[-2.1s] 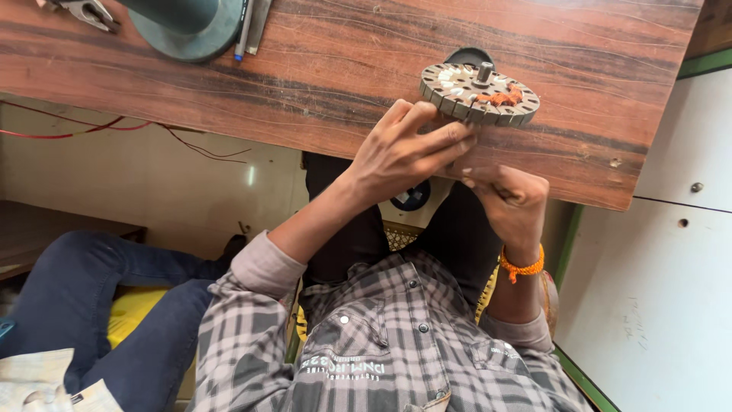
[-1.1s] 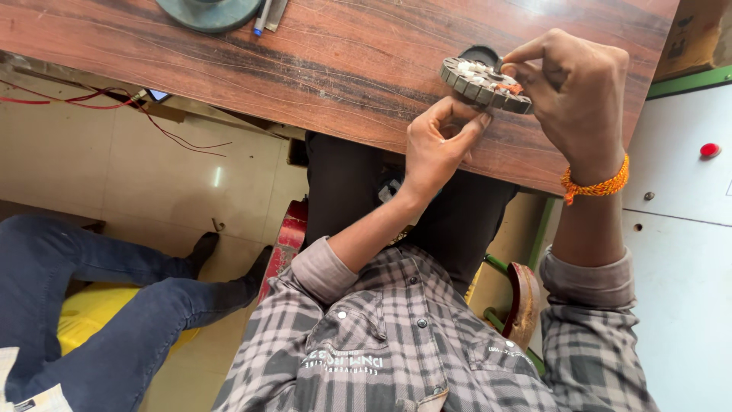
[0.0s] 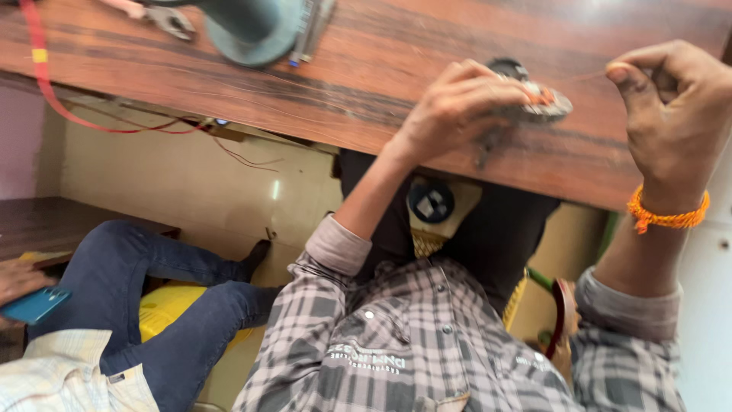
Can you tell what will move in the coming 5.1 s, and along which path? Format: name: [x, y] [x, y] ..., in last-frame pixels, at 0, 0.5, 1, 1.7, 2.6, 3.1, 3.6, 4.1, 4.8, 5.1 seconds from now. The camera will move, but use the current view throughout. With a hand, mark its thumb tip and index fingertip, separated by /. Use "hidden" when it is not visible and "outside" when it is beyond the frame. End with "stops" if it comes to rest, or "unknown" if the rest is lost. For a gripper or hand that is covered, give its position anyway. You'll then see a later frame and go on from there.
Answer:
thin copper wire: [586, 78] [510, 142] [519, 139] [491, 170] [523, 76] [551, 68] [569, 101] [507, 139] [512, 145] [507, 101]
left hand: [510, 124]/[526, 94] [505, 129]/[521, 98] [501, 131]/[519, 99] [496, 163]/[506, 138] [501, 126]/[493, 136] [506, 112]/[499, 114] [512, 127]/[524, 90] [505, 125]/[522, 94] [495, 140]/[490, 135] [495, 135]/[490, 138]
right hand: [619, 72]/[621, 80] [515, 148]/[524, 145] [527, 148]/[533, 150] [489, 179]/[495, 173] [537, 74]/[537, 74] [570, 45]/[575, 43] [590, 88]/[598, 93] [501, 156]/[508, 157] [525, 153]/[534, 146] [513, 94]/[522, 92]

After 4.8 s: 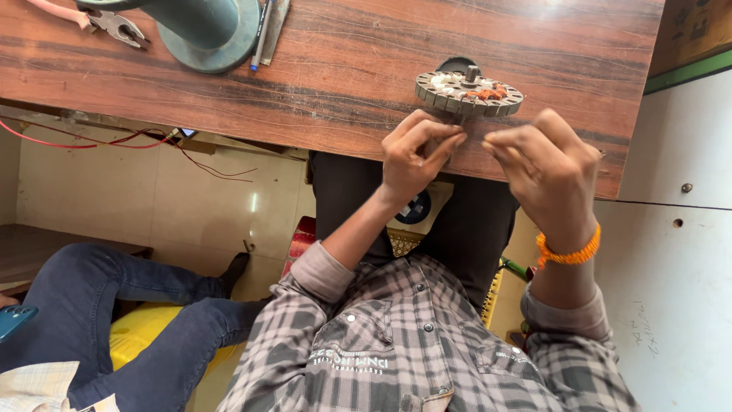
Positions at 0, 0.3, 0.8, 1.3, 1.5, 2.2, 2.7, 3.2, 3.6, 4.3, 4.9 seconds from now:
thin copper wire: [476, 137] [468, 95] [480, 70] [524, 72] [520, 100] [463, 132] [453, 131] [454, 139] [492, 120] [480, 65] [492, 57]
left hand: [460, 134]/[455, 129] [460, 129]/[456, 132] [459, 118]/[457, 122] [477, 125]/[477, 95] [471, 122]/[482, 90] [465, 109]/[484, 86] [455, 106]/[471, 87] [439, 123]/[472, 101] [465, 121]/[468, 96] [466, 105]/[460, 112] [466, 96]/[467, 95]
right hand: [488, 144]/[496, 136] [473, 87]/[480, 85] [493, 58]/[490, 53] [541, 57]/[548, 54] [540, 97]/[546, 94] [460, 144]/[462, 138] [461, 144]/[460, 139] [459, 147]/[459, 139] [516, 145]/[519, 131] [494, 53]/[492, 50] [496, 44]/[507, 44]

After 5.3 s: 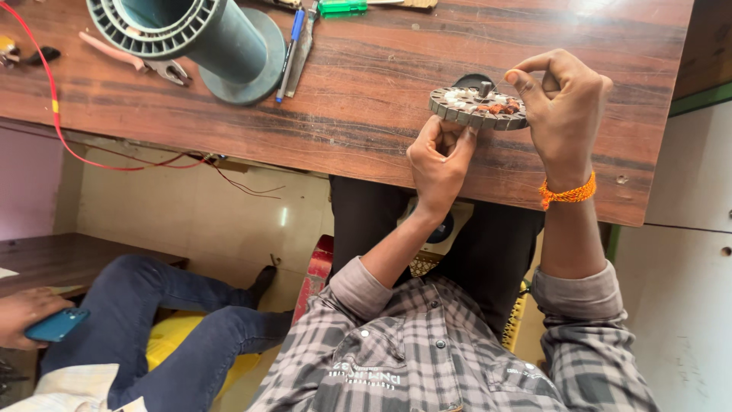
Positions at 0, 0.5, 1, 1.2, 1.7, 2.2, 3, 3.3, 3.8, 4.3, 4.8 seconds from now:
thin copper wire: [501, 87] [504, 80] [533, 97] [513, 126] [477, 152] [483, 162] [491, 93] [515, 86] [536, 94] [489, 153] [478, 167]
left hand: [473, 125]/[468, 131] [467, 126]/[462, 130] [478, 126]/[488, 99] [479, 129]/[488, 105] [483, 129]/[491, 103] [473, 153]/[479, 144] [477, 132]/[476, 135] [493, 118]/[490, 114] [484, 136]/[474, 125] [485, 133]/[492, 106] [465, 153]/[484, 146]
right hand: [510, 71]/[521, 69] [517, 69]/[528, 73] [551, 86]/[556, 86] [531, 133]/[536, 132] [473, 164]/[478, 160] [484, 171]/[482, 166] [507, 76]/[502, 79] [529, 72]/[534, 70] [560, 80]/[566, 76] [498, 169]/[501, 163] [480, 171]/[481, 167]

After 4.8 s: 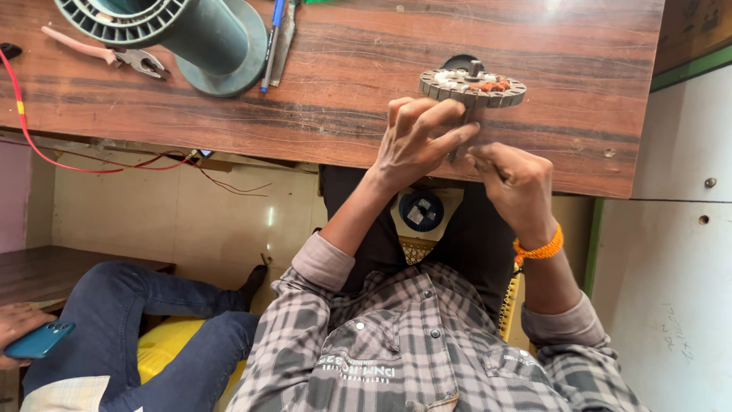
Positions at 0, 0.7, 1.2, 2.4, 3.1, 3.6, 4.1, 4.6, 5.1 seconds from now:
thin copper wire: [469, 149] [469, 99] [501, 60] [473, 136] [480, 148] [469, 89] [497, 63] [522, 64] [495, 119]
left hand: [455, 136]/[473, 128] [456, 126]/[455, 118] [472, 99]/[473, 99] [474, 113]/[483, 82] [455, 137]/[455, 131] [461, 124]/[456, 122] [467, 106]/[463, 107] [466, 105]/[440, 97] [461, 104]/[473, 74]
right hand: [471, 153]/[473, 149] [477, 77]/[485, 76] [519, 43]/[520, 41] [474, 151]/[475, 146] [499, 157]/[501, 150] [478, 64]/[480, 64] [514, 48]/[515, 47] [552, 45]/[552, 45] [519, 129]/[520, 121]

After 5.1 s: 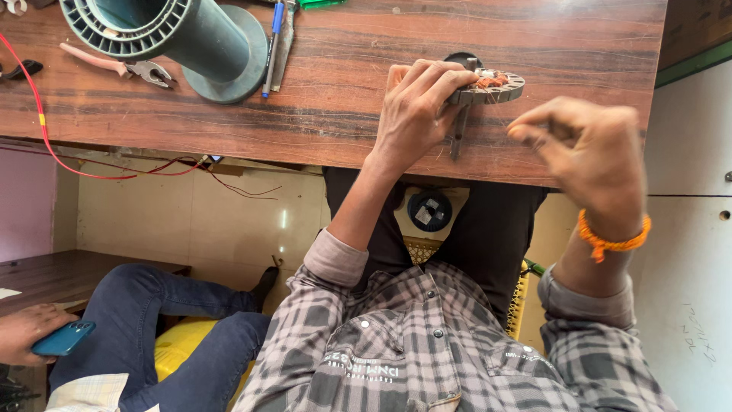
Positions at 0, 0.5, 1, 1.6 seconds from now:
thin copper wire: [494, 117] [464, 150] [486, 147] [488, 64]
left hand: [462, 102]/[473, 72] [455, 129]/[473, 121] [461, 136]/[461, 131] [455, 116]/[451, 143]
right hand: [519, 126]/[519, 118] [469, 159]/[465, 153] [508, 157]/[514, 151] [500, 45]/[504, 46]

